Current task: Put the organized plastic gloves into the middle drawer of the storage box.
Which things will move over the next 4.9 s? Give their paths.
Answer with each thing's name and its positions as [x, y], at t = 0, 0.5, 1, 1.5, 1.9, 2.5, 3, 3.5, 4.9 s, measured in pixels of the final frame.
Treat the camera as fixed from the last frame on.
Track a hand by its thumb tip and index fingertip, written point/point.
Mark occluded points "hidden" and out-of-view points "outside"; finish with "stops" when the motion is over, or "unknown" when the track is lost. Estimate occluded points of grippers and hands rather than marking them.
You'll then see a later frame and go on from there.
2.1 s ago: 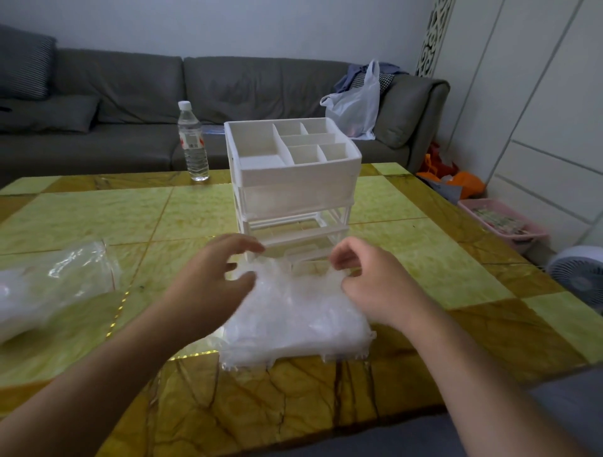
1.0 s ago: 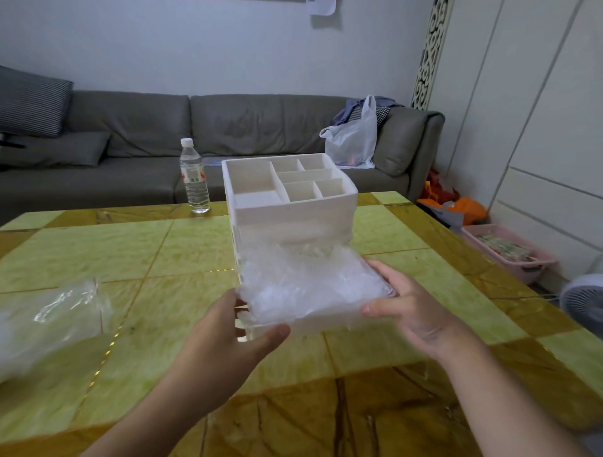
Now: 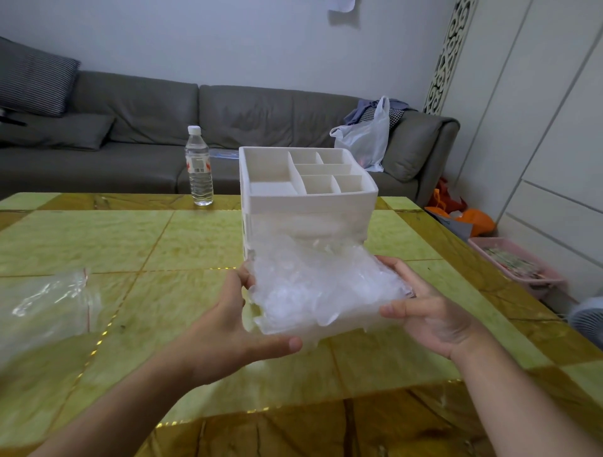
white plastic storage box: [306, 207] [308, 205] [286, 213] [241, 242] stops
clear plastic drawer: [325, 313] [321, 305] [298, 317] [251, 354] [237, 352] [242, 334] [246, 334] [260, 329] [238, 315]
stack of clear plastic gloves: [320, 285] [317, 276] [294, 289] [251, 324] [242, 330] [246, 317] [246, 317] [260, 314] [241, 304]
left hand: [294, 341]/[260, 281] [285, 333]/[264, 264] [249, 341]/[232, 270] [182, 396]/[149, 311] [225, 344]/[244, 325] [217, 340]/[232, 304] [240, 338]/[260, 315] [236, 315]/[226, 328] [214, 340]/[172, 266]
right hand: [382, 322]/[365, 265] [383, 307]/[358, 258] [354, 322]/[346, 271] [301, 357]/[334, 289] [256, 317]/[255, 320] [265, 310]/[266, 320] [261, 306]/[264, 315] [291, 331]/[287, 325] [272, 316]/[277, 313]

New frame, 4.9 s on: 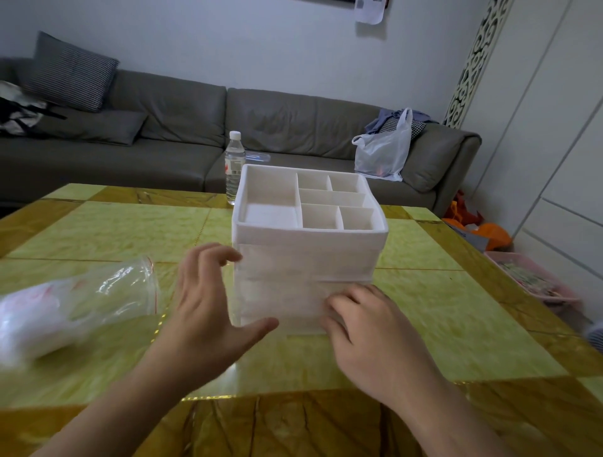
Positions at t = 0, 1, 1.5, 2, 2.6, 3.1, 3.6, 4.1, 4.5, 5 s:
white plastic storage box: [306, 241] [302, 250] [299, 258] stops
clear plastic drawer: [297, 306] [288, 322] [288, 328] [289, 326] [280, 329] [307, 321] [301, 321] [281, 324] [291, 321] [286, 321]
stack of clear plastic gloves: [297, 297] [282, 308] [283, 314] [283, 315] [275, 315] [306, 311] [301, 311] [280, 314] [284, 313] [289, 312]
left hand: [277, 325]/[245, 260] [283, 352]/[247, 290] [270, 365]/[246, 295] [258, 357]/[217, 308] [244, 370]/[263, 331] [247, 367]/[264, 321] [264, 361]/[271, 324] [248, 368]/[252, 322] [265, 377]/[269, 321] [259, 360]/[272, 331]
right hand: [325, 309]/[325, 307] [318, 317]/[292, 297] [340, 337]/[300, 318] [327, 331]/[311, 311] [284, 345]/[263, 313] [356, 322]/[349, 304] [319, 317]/[327, 323] [292, 321]/[291, 319] [294, 325]/[291, 311] [291, 317]/[281, 310]

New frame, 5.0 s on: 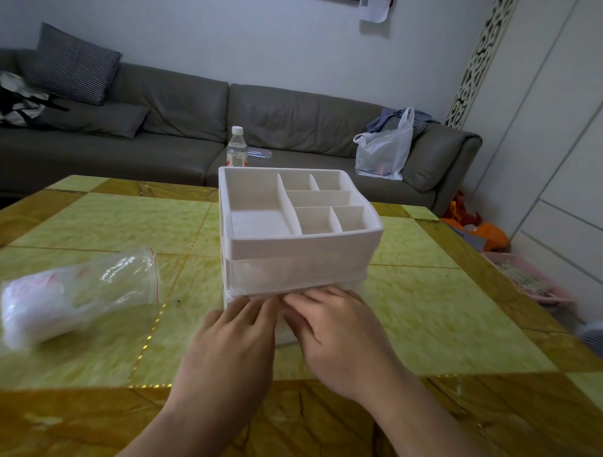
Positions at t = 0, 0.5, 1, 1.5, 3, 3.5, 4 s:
clear plastic drawer: [285, 311] [292, 308] [289, 308] [286, 312] [303, 274] stops
clear plastic drawer: hidden hidden [291, 336] [286, 339] hidden hidden [256, 343]
left hand: [257, 348]/[271, 321] [225, 345]/[259, 323] [251, 322]/[209, 273] [248, 303]/[221, 282] [271, 373]/[284, 311] [266, 344]/[289, 321] [231, 311]/[211, 280]
right hand: [289, 306]/[280, 300] [320, 308]/[315, 302] [331, 307]/[355, 268] [328, 300]/[345, 282] [288, 313]/[273, 316] [290, 314]/[273, 329] [290, 307]/[279, 326]

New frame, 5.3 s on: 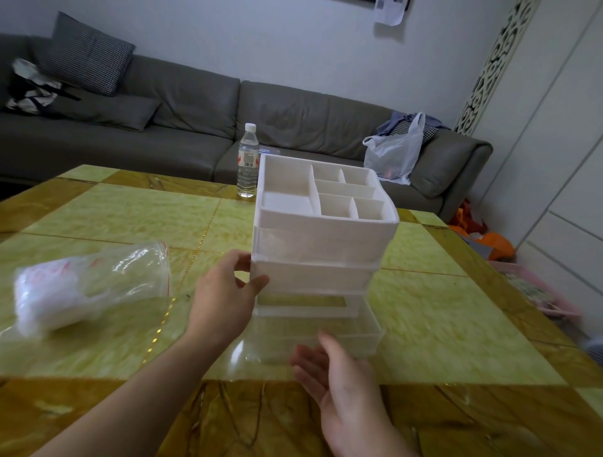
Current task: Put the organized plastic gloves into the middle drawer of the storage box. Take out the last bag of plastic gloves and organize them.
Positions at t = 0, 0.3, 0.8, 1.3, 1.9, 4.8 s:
clear zip bag: [92, 284] [92, 284] [92, 284] [181, 298] [198, 312] [165, 349]
crumpled bundle of plastic gloves: [50, 296] [50, 296] [50, 296] [155, 304] [166, 311] [218, 327]
left hand: [264, 272]/[257, 259] [275, 267]/[266, 252] [130, 309]/[107, 229] [168, 343]/[177, 253] [155, 383]/[193, 267] [140, 290]/[157, 301]
right hand: [316, 330]/[307, 338] [328, 339]/[315, 350] [267, 402]/[264, 413] [275, 318]/[237, 307] [254, 309]/[253, 317] [215, 357]/[206, 337]

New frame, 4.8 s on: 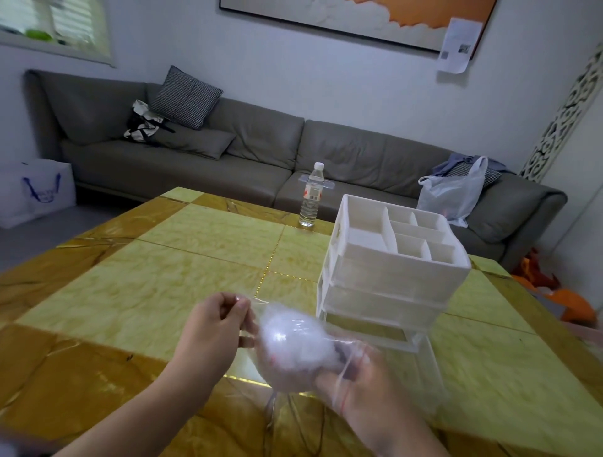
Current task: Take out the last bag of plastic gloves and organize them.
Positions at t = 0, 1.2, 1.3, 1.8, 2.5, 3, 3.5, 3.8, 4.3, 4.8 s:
clear zip bag: [297, 347] [268, 275] stops
crumpled bundle of plastic gloves: [297, 341] [286, 328] [279, 330] [217, 297] [187, 309] [179, 321] stops
small bunch of clear plastic gloves: hidden hidden hidden [264, 332] [311, 315] [296, 315] [308, 334] [313, 335] [314, 332] [319, 345]
left hand: [241, 300]/[252, 310] [279, 314]/[283, 331] [258, 311]/[257, 318] [224, 298]/[221, 287] [226, 273]/[196, 253] [277, 316]/[278, 319] [300, 329]/[295, 340] [290, 326]/[288, 338] [291, 325]/[286, 344] [307, 320]/[312, 354]
right hand: [301, 365]/[296, 346] [294, 302]/[296, 309] [290, 304]/[291, 303] [271, 281]/[278, 316] [337, 283]/[330, 285] [300, 319]/[302, 323] [326, 338]/[324, 322] [381, 307]/[376, 316] [348, 322]/[339, 333] [351, 312]/[341, 331]

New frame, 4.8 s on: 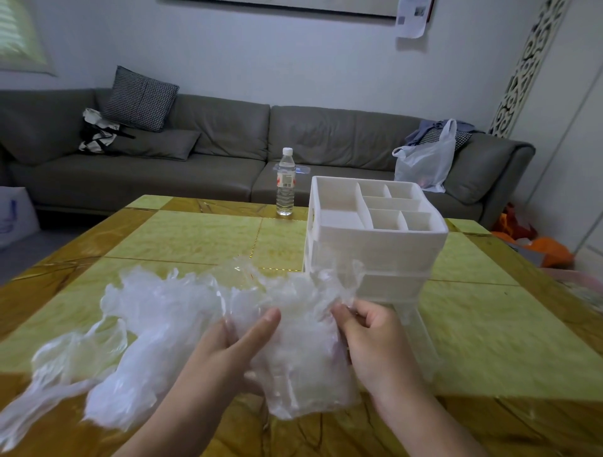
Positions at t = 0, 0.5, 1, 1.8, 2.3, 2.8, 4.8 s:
small bunch of clear plastic gloves: [301, 337] [313, 326] [320, 356] [300, 337] [305, 320] [303, 314] [397, 316]
left hand: [281, 316]/[292, 350] [284, 324]/[292, 334] [270, 346]/[296, 342] [290, 345]/[297, 331] [270, 327]/[287, 300] [282, 336]/[286, 300] [402, 334]/[397, 324]
right hand: [332, 298]/[325, 318] [357, 291]/[350, 316] [388, 270]/[375, 260] [342, 300]/[338, 318] [347, 303]/[341, 318] [345, 305]/[348, 324] [418, 321]/[415, 326]

